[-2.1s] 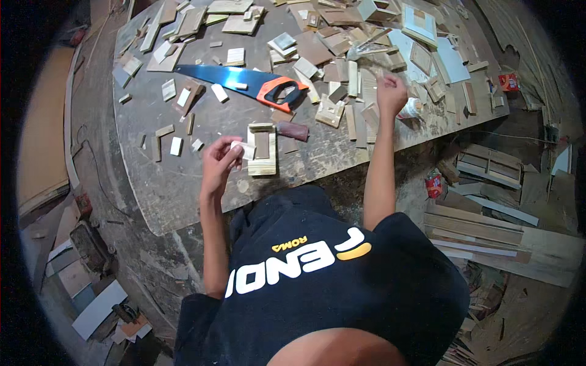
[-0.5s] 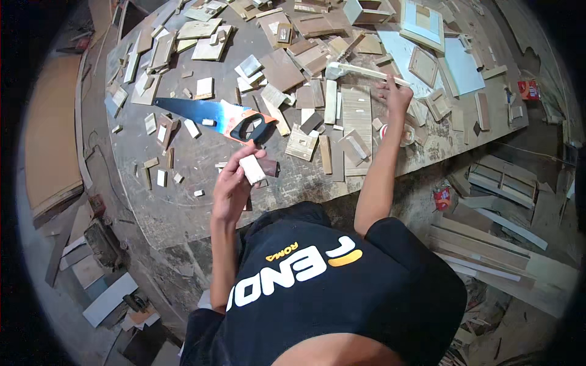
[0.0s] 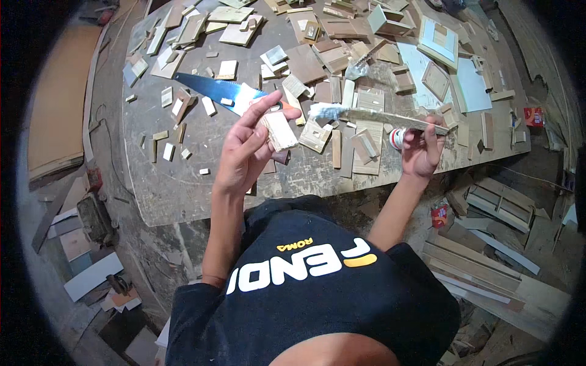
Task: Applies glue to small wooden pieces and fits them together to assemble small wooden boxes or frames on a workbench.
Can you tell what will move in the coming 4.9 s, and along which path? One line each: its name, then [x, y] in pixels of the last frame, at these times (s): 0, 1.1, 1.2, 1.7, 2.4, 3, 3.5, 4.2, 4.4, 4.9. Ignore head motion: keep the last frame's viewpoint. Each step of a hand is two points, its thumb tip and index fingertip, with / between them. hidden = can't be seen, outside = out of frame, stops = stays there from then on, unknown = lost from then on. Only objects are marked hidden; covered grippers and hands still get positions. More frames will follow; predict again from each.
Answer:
small pale wooden block: [278, 131] [188, 182] [175, 187] [148, 193] [139, 188] [145, 187] [141, 213] [149, 210] [151, 208] [158, 199]
long wooden glue spreader stick: [379, 117] [287, 155] [268, 157] [202, 216] [164, 245] [178, 244] [200, 226] [194, 244] [164, 259] [154, 291]
left hand: [263, 123]/[274, 95] [167, 185]/[184, 157] [155, 191]/[168, 155] [127, 189]/[142, 166] [128, 197]/[128, 159] [131, 197]/[134, 155] [130, 219]/[126, 176] [131, 213]/[137, 173] [133, 209]/[142, 175] [135, 204]/[147, 167]
right hand: [433, 125]/[429, 119] [391, 191]/[373, 177] [369, 196]/[360, 184] [278, 256]/[284, 240] [228, 282]/[233, 282] [246, 289]/[256, 290] [282, 265]/[293, 242] [268, 287]/[286, 267] [243, 312]/[253, 310] [239, 342]/[225, 342]

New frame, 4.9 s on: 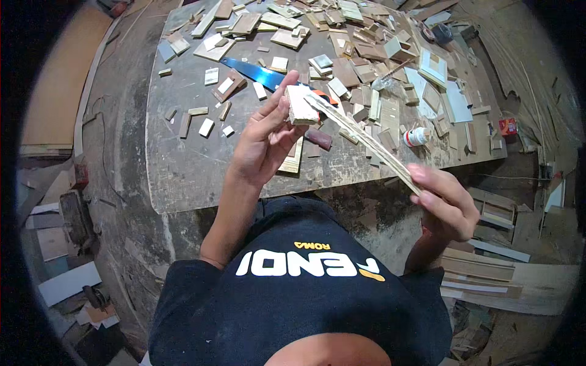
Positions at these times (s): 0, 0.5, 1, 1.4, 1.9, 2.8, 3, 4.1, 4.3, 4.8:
small pale wooden block: [301, 104] [291, 98] [287, 101] [281, 125] [297, 121] [305, 111] stops
long wooden glue spreader stick: [368, 140] [363, 146] [432, 116] [419, 89] [390, 76] [393, 76] [393, 76] [391, 76] [392, 76] [397, 77]
left hand: [274, 100]/[290, 79] [269, 96]/[284, 75] [271, 100]/[275, 78] [272, 125]/[268, 108] [293, 123]/[282, 106] [301, 111]/[292, 98] [300, 112]/[289, 98] stops
right hand: [421, 211]/[430, 191] [418, 209]/[427, 194] [453, 149]/[458, 147] [424, 92]/[426, 92] [391, 79]/[393, 76] [395, 77]/[399, 77] [396, 78]/[400, 77] [393, 80]/[395, 78] [395, 79]/[398, 77] [399, 78]/[403, 77]

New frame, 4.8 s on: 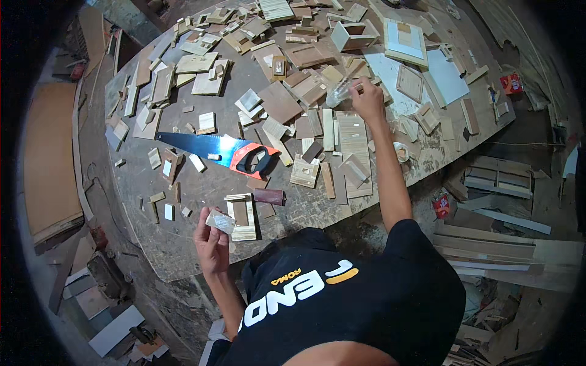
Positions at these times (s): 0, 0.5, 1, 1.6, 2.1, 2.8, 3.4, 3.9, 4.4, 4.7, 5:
small pale wooden block: [221, 221] [225, 220] [227, 220] [228, 218] [232, 218] [310, 119] [326, 107] [329, 112] [333, 111] [334, 110] [325, 108]
long wooden glue spreader stick: [348, 89] [349, 91] [349, 88] [346, 91] [349, 90] [346, 90] [351, 90] [357, 87] [361, 82] [367, 85] [377, 89]
clear plastic glue cup: [336, 96] [334, 96] [335, 99] [333, 97] [337, 96] [332, 95] [335, 94] [337, 95] [342, 95] [343, 96] [348, 94]
left hand: [214, 231]/[204, 208] [217, 228]/[208, 205] [220, 229]/[211, 205] [222, 227]/[214, 203] [225, 226]/[216, 203] [321, 142]/[322, 127] [325, 122]/[329, 119] [326, 126]/[333, 117] [327, 127]/[331, 123] [330, 125]/[333, 121] [327, 123]/[329, 116]
right hand: [351, 90]/[356, 86] [350, 93]/[353, 87] [350, 87]/[355, 80] [343, 92]/[344, 88] [347, 90]/[349, 87] [345, 91]/[346, 87] [351, 92]/[349, 90] [357, 85]/[358, 85] [361, 78]/[364, 82] [374, 78]/[376, 81] [390, 84]/[390, 84]

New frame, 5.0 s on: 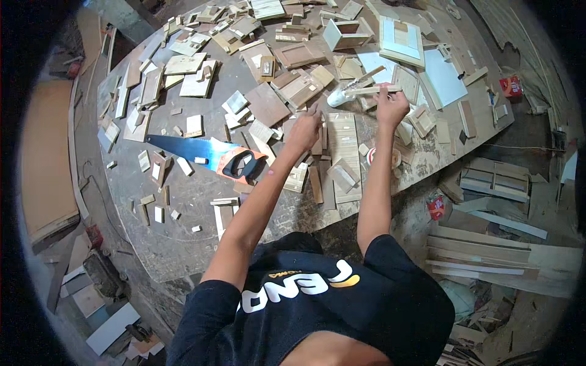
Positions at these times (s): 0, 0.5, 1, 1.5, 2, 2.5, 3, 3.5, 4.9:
small pale wooden block: [313, 110] [303, 112] [300, 114] [301, 115] [284, 129] [247, 230] [203, 286] [163, 318] [141, 298]
long wooden glue spreader stick: [368, 91] [359, 91] [356, 94] [360, 94] [371, 120] [333, 187] [307, 262] [242, 299] [187, 298]
left hand: [315, 126]/[317, 119] [310, 130]/[309, 120] [308, 132]/[309, 118] [309, 132]/[310, 118] [282, 137]/[282, 119] [235, 245]/[238, 194] [188, 300]/[191, 256] [148, 322]/[156, 300] [130, 303]/[134, 278]
right hand: [382, 85]/[382, 85] [362, 89]/[362, 88] [359, 94]/[360, 92] [365, 93]/[365, 90] [411, 124]/[409, 119] [404, 166]/[391, 168] [395, 288]/[387, 272] [309, 349]/[312, 339] [220, 340]/[217, 327]

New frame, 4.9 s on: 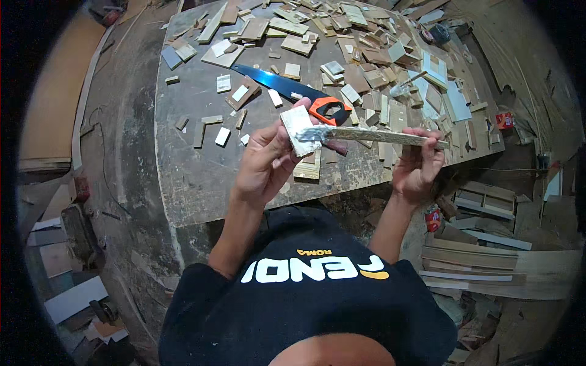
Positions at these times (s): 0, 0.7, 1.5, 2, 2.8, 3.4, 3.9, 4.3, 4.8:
small pale wooden block: [300, 130] [314, 146] [324, 140] [328, 147] [328, 142] [325, 131] [326, 127] stops
long wooden glue spreader stick: [374, 135] [381, 125] [385, 143] [392, 133] [388, 131] [388, 129] [391, 138] [393, 131] [404, 143]
left hand: [275, 130]/[299, 106] [292, 140]/[321, 127] [306, 135]/[333, 123] [310, 139]/[339, 136] [308, 135]/[336, 133] [304, 123]/[330, 112] [307, 122]/[329, 110] [307, 123]/[329, 111] [312, 120]/[326, 108]
right hand: [434, 145]/[430, 135] [441, 142]/[439, 133] [444, 147]/[442, 137] [444, 147]/[443, 138] [446, 143]/[444, 133] [444, 137]/[442, 130] [448, 143]/[447, 135] [443, 139]/[441, 133] [451, 149]/[448, 144]

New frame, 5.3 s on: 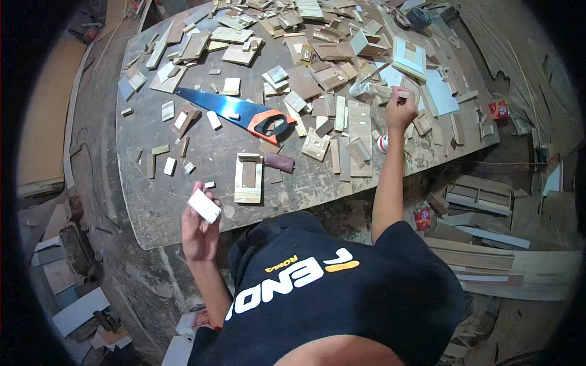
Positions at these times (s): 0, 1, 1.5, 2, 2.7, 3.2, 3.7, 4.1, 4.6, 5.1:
small pale wooden block: [205, 206] [215, 197] [196, 204] [180, 195] [153, 196] [148, 195] [156, 189] [171, 162] [163, 163] [159, 166]
long wooden glue spreader stick: [389, 92] [368, 81] stops
layered plywood frame assembly: [248, 178] [248, 178] [248, 178] [248, 178] [252, 176] [253, 177] [247, 174] [208, 182] [182, 198] [181, 204]
left hand: [189, 212]/[200, 185] [202, 205]/[205, 179] [184, 209]/[189, 184] [167, 200]/[173, 178] [145, 198]/[150, 180] [140, 198]/[146, 180] [151, 192]/[155, 175] [173, 173]/[168, 154] [167, 173]/[154, 153] [166, 177]/[151, 157]
right hand: [396, 87]/[398, 90] [367, 78]/[372, 76] [360, 88]/[373, 82] [290, 153]/[307, 146] [240, 181]/[266, 167] [244, 181]/[266, 170] [238, 178]/[265, 165] [204, 190]/[225, 163] [182, 211]/[199, 169] [181, 215]/[198, 172]

